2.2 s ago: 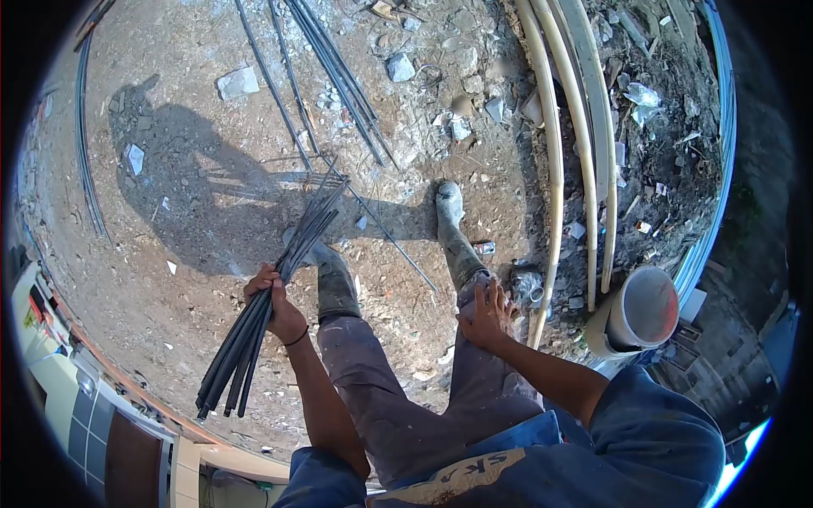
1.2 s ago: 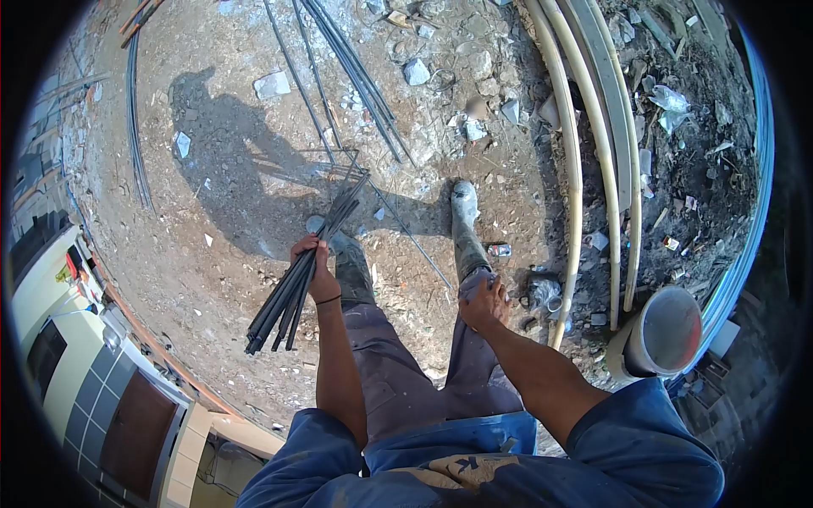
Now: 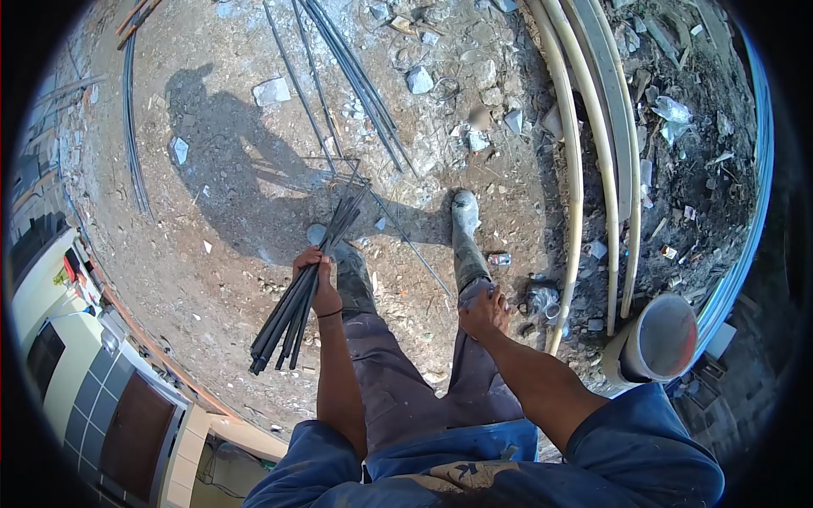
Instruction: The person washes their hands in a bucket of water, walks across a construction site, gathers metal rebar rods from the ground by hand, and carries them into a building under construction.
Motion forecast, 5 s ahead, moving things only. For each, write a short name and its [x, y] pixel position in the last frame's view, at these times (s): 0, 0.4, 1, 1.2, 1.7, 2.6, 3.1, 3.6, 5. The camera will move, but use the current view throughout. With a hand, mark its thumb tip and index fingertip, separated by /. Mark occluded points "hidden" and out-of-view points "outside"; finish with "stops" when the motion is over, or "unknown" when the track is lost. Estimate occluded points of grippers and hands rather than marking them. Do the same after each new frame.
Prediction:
bundle of steel rebar rods: [309, 277] [291, 258] [210, 299] [213, 272] [206, 251] [217, 235] [219, 234] [222, 236] [252, 250]
smaller bundle of steel rebar rods: [354, 72] [354, 72] [354, 72] [354, 72] [354, 72] [370, 95] [371, 103] [362, 121] [395, 232]
left hand: [326, 256]/[316, 257] [302, 230]/[298, 235] [206, 287]/[208, 293] [210, 260]/[213, 266] [192, 254]/[196, 260] [193, 241]/[198, 248] [193, 242]/[197, 249] [194, 243]/[198, 249] [227, 252]/[231, 257]
right hand: [467, 307]/[489, 284] [466, 308]/[487, 285] [441, 297]/[459, 274] [379, 227]/[386, 213] [324, 132]/[332, 128] [369, 125]/[386, 112] [363, 119]/[379, 119] [347, 135]/[353, 138] [409, 295]/[414, 293]

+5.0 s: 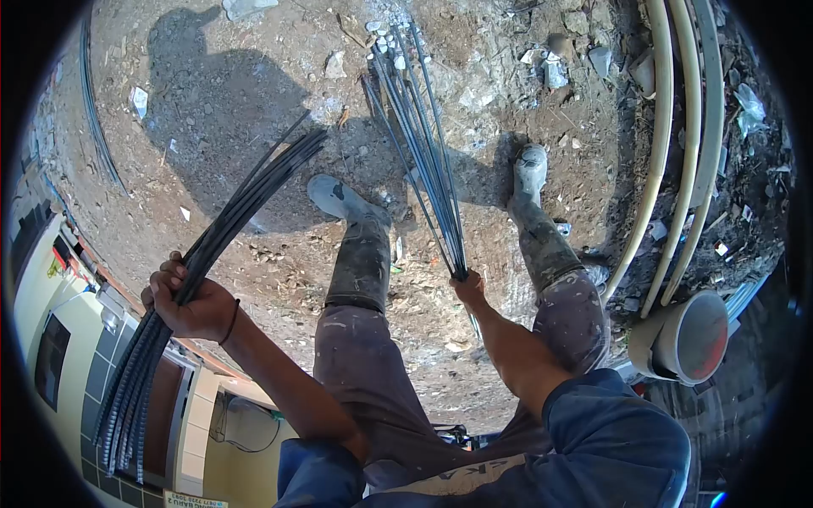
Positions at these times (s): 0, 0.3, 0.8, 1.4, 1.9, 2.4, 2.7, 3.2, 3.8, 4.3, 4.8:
bundle of steel rebar rods: [197, 264] [142, 303] [174, 331] [260, 387] [251, 382] [259, 384] [263, 382] [273, 377] [365, 381] hidden hidden
smaller bundle of steel rebar rods: [434, 190] [440, 280] [515, 406] outside [259, 480] hidden hidden hidden hidden hidden hidden
left hand: [154, 278]/[163, 286] [135, 265]/[139, 278] [162, 291]/[171, 300] [247, 359]/[245, 357] [260, 362]/[227, 352] [237, 347]/[245, 303] [277, 358]/[235, 304] [223, 320]/[237, 299] [309, 270]/[334, 238] unknown
right hand: [449, 276]/[455, 273] [446, 335]/[452, 344] [533, 389]/[548, 390] [381, 506]/outside [253, 420]/[263, 433] [214, 401]/[239, 409] [224, 407]/[241, 409] [249, 411]/[257, 403] [375, 463]/[376, 456] unknown

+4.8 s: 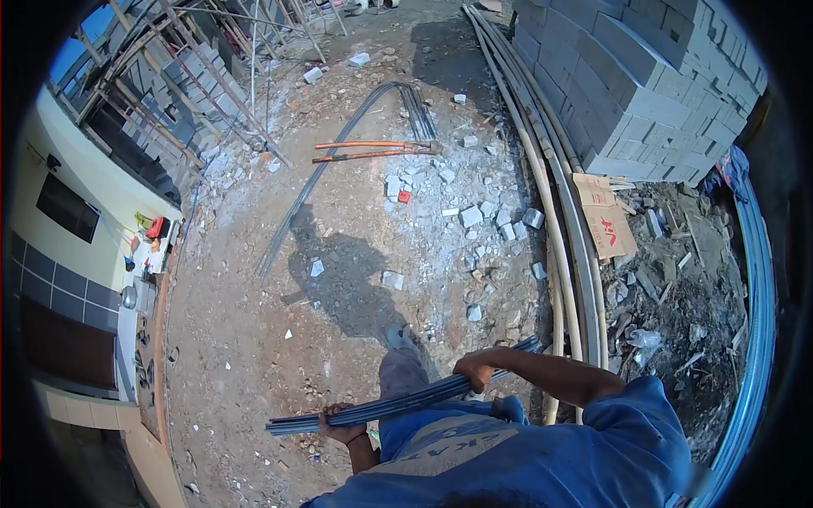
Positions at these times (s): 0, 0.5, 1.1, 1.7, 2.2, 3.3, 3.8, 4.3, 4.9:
bundle of steel rebar rods: [404, 403] [345, 267] [336, 141] [311, 77] [326, 45] [335, 3] [330, 2] [313, 9] [300, 9]
left hand: [318, 409]/[325, 408] [295, 261]/[297, 262] [305, 134]/[307, 133] [296, 72]/[297, 72] [315, 44]/[315, 44] outside [322, 1]/[322, 1] [308, 8]/[308, 7] [297, 6]/[297, 6]
right hand: [481, 386]/[470, 380] [439, 266]/[437, 262] [403, 145]/[402, 147] [364, 69]/[363, 73] [359, 38]/[360, 42] outside/[364, 2] outside outside [314, 2]/[315, 3]

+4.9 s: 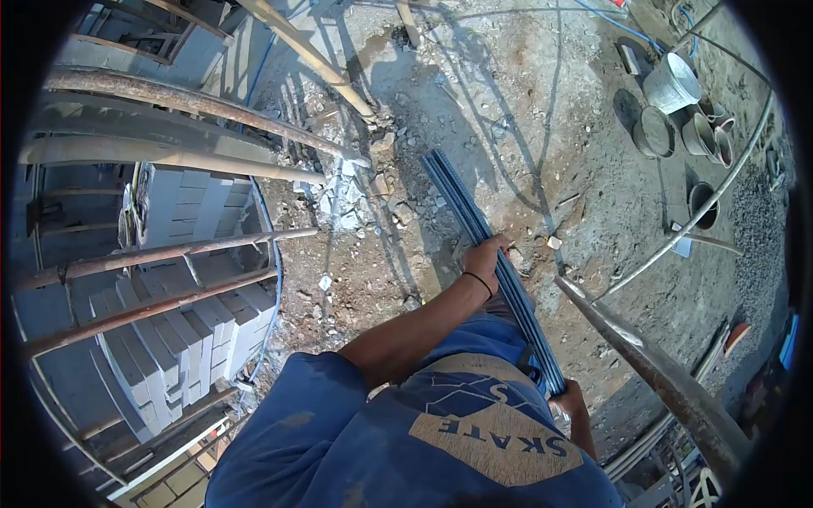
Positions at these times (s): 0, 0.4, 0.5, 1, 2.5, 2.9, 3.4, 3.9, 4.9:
bundle of steel rebar rods: [506, 273] [487, 184] [485, 160] [406, 13] outside outside outside outside outside
left hand: [506, 239]/[504, 244] [494, 132]/[491, 135] [490, 109]/[486, 112] outside outside outside outside outside outside
right hand: [550, 402]/[555, 392] [536, 351]/[542, 342] [534, 330]/[540, 322] [504, 95]/[510, 96] outside outside outside outside outside

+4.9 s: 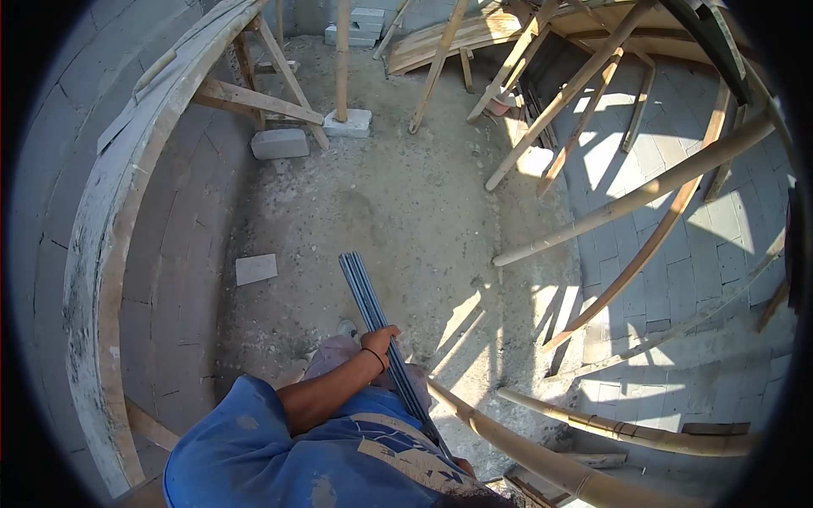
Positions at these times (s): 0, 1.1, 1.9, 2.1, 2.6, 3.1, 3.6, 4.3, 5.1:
bundle of steel rebar rods: [391, 356] [396, 95] [401, 41] [409, 27] [417, 21] [418, 11] [426, 12] [446, 15] [457, 33]
left hand: [399, 328]/[395, 330] [399, 74]/[398, 74] [403, 34]/[403, 34] [410, 24]/[409, 23] [424, 20]/[422, 19] [425, 23]/[423, 21] [440, 35]/[439, 34] [450, 28]/[448, 29] [457, 42]/[456, 42]
right hand: [443, 467]/[448, 461] [455, 148]/[457, 154] [430, 55]/[435, 63] [431, 36]/[436, 44] [419, 24]/[423, 34] outside/[406, 1] outside [446, 1]/[443, 2] [466, 25]/[465, 24]

